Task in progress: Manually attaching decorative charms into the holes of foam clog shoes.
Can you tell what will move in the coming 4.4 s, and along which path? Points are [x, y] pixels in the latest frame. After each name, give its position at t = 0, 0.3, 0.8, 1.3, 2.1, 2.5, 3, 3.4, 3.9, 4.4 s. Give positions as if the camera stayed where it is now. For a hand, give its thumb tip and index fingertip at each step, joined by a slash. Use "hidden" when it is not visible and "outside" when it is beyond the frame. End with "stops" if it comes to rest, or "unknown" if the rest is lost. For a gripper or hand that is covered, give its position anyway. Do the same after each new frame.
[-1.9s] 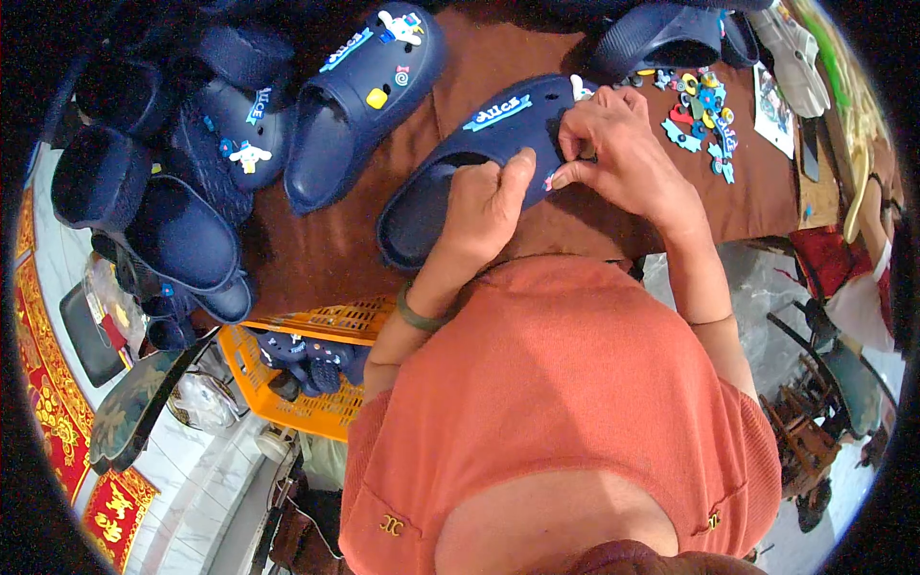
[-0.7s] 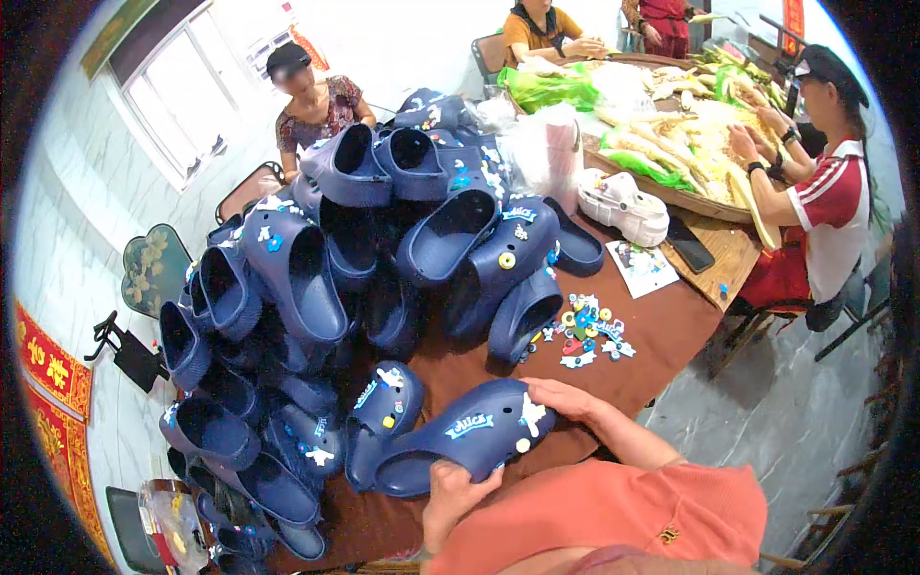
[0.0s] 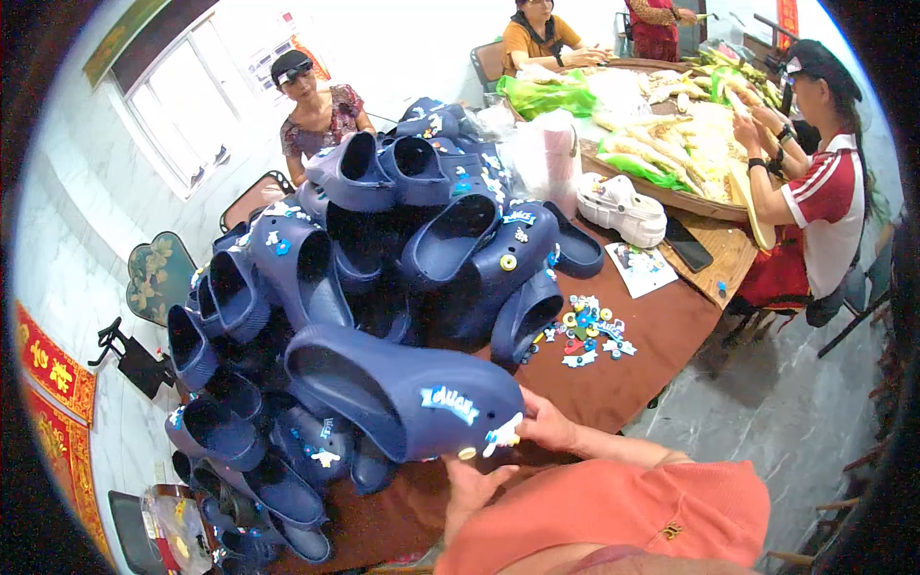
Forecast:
navy clog with Alice charm: [402, 392] [390, 419] [416, 389] [423, 400] [458, 424] stops
left hand: [512, 464]/[455, 424] [487, 460]/[448, 431] [475, 476]/[424, 430] [469, 479]/[431, 436] [455, 484]/[438, 452] [403, 474]/[394, 460] [150, 429]/[153, 416] [138, 439]/[122, 404] [128, 449]/[84, 360] unknown
right hand: [507, 428]/[492, 386] [496, 458]/[477, 408] [520, 442]/[508, 425] [527, 414]/[520, 397] [537, 398]/[533, 378] stops

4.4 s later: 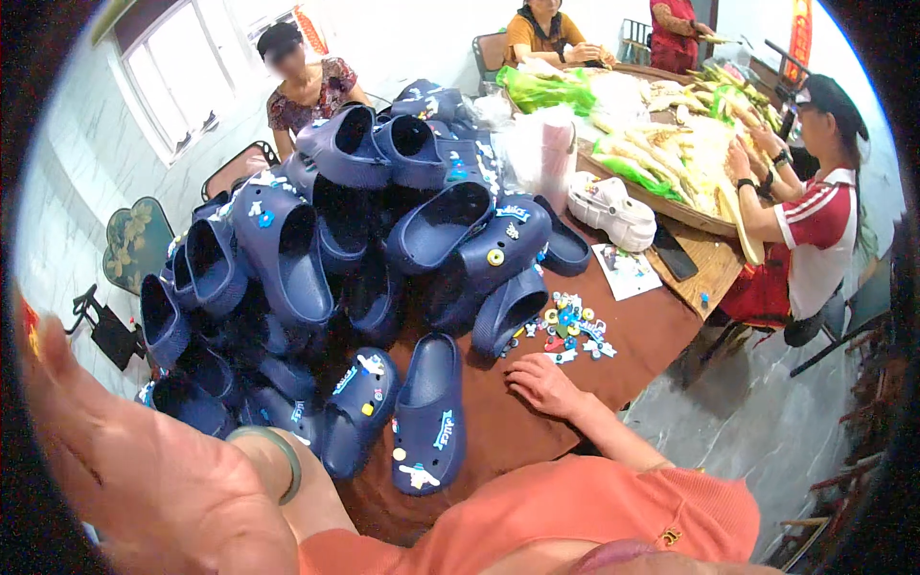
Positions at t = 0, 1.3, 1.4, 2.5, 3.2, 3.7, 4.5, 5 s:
navy clog with Alice charm: [428, 413] [446, 413] [442, 412] [146, 461] [169, 453] [167, 473] stops
navy clog with blue flower and pink charms: [509, 312] [509, 312] [509, 312] [509, 312] [509, 312] [509, 312] [521, 295] [514, 298]
right hand: [515, 388]/[512, 378] [529, 374]/[524, 368] [528, 374]/[523, 368] [532, 368]/[530, 364] [543, 370]/[543, 369] [519, 390]/[520, 381] [481, 407]/[472, 377] [524, 350]/[528, 345]

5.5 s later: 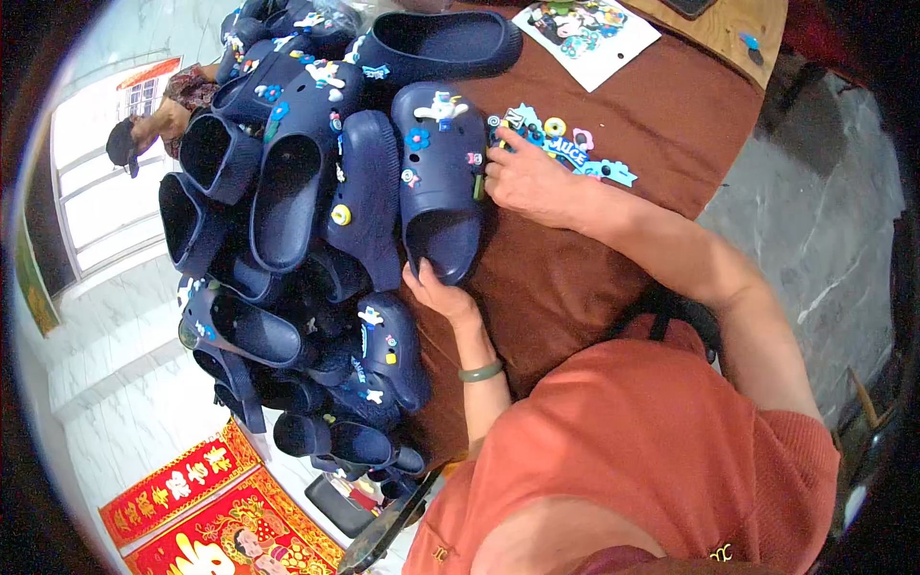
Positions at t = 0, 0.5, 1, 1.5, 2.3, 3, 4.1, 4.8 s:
navy clog with blue flower and pink charms: [440, 180] [437, 179] [445, 207] stops
navy clog with green and blue flower charms: [241, 322] [241, 322] [241, 322] [241, 322] [241, 322] [283, 357] [454, 360] [456, 363]
white cartoon dog charm: hidden hidden [255, 264] hidden hidden [259, 320] [485, 298] [485, 297]
pile of colorful shoe charms: [558, 144] [553, 142] [553, 168] [553, 168] [535, 165] [521, 164] [518, 148] [527, 150]
left hand: [425, 262]/[417, 252] [425, 244]/[404, 240] [455, 261]/[416, 253] [431, 258]/[430, 239] [421, 276]/[424, 264] [323, 398]/[307, 378] [484, 362]/[475, 347] [493, 357]/[484, 354]
right hand: [513, 192]/[508, 186] [495, 180]/[505, 175] [512, 166]/[509, 162] [521, 152]/[515, 141] [518, 154]/[516, 150] [521, 116]/[532, 129] [507, 167]/[532, 175] [504, 173]/[530, 181]

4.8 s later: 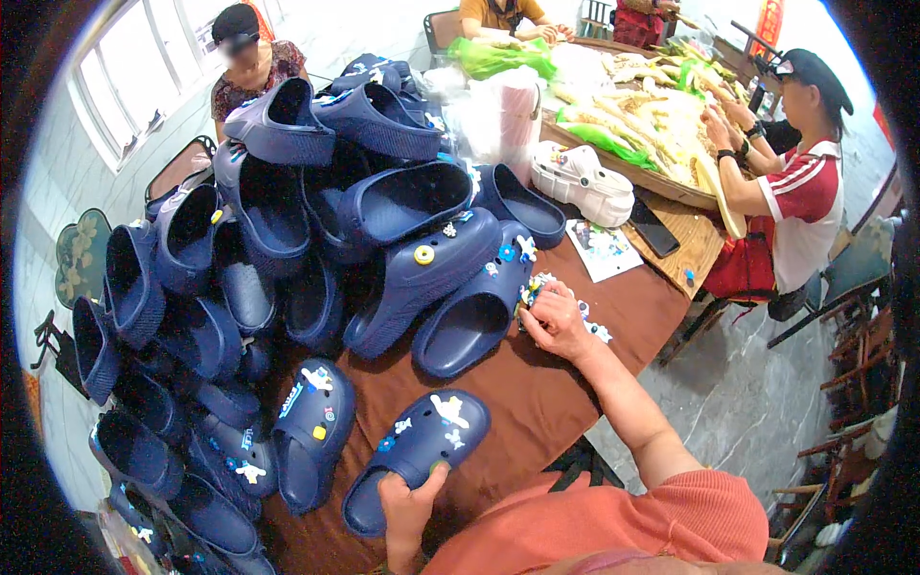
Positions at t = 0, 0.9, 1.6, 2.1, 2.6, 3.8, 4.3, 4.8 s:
white cartoon dog charm: [450, 410] [446, 417] [447, 400] [448, 402] [455, 391] hidden hidden hidden
left hand: [444, 467]/[429, 466] [446, 466]/[426, 457] [449, 455]/[432, 453] [447, 454]/[430, 457] [423, 447]/[434, 461] [408, 451]/[415, 473] [424, 463]/[431, 377] unknown
right hand: [522, 310]/[539, 322] [521, 314]/[537, 323] [573, 309]/[578, 282] [553, 324]/[578, 281] [471, 397]/[466, 374] [411, 395]/[431, 382] [416, 386]/[426, 375] [420, 388]/[431, 384]

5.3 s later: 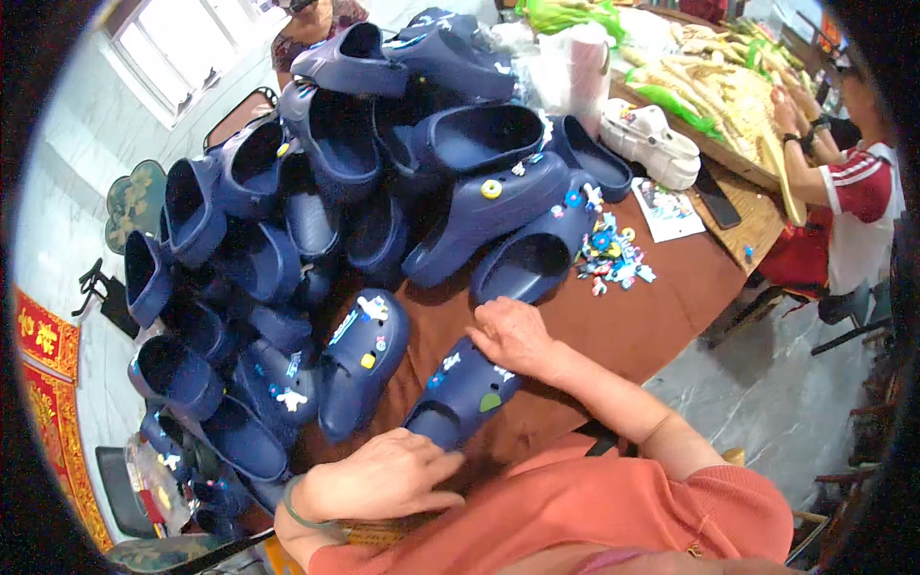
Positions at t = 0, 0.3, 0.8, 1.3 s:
left hand: [460, 512]/[463, 471] [398, 417]/[392, 384] [145, 465]/[111, 425] [484, 435]/[473, 406]
right hand: [473, 328]/[488, 327] [491, 319]/[516, 312] [577, 272]/[587, 252] [587, 270]/[585, 259]

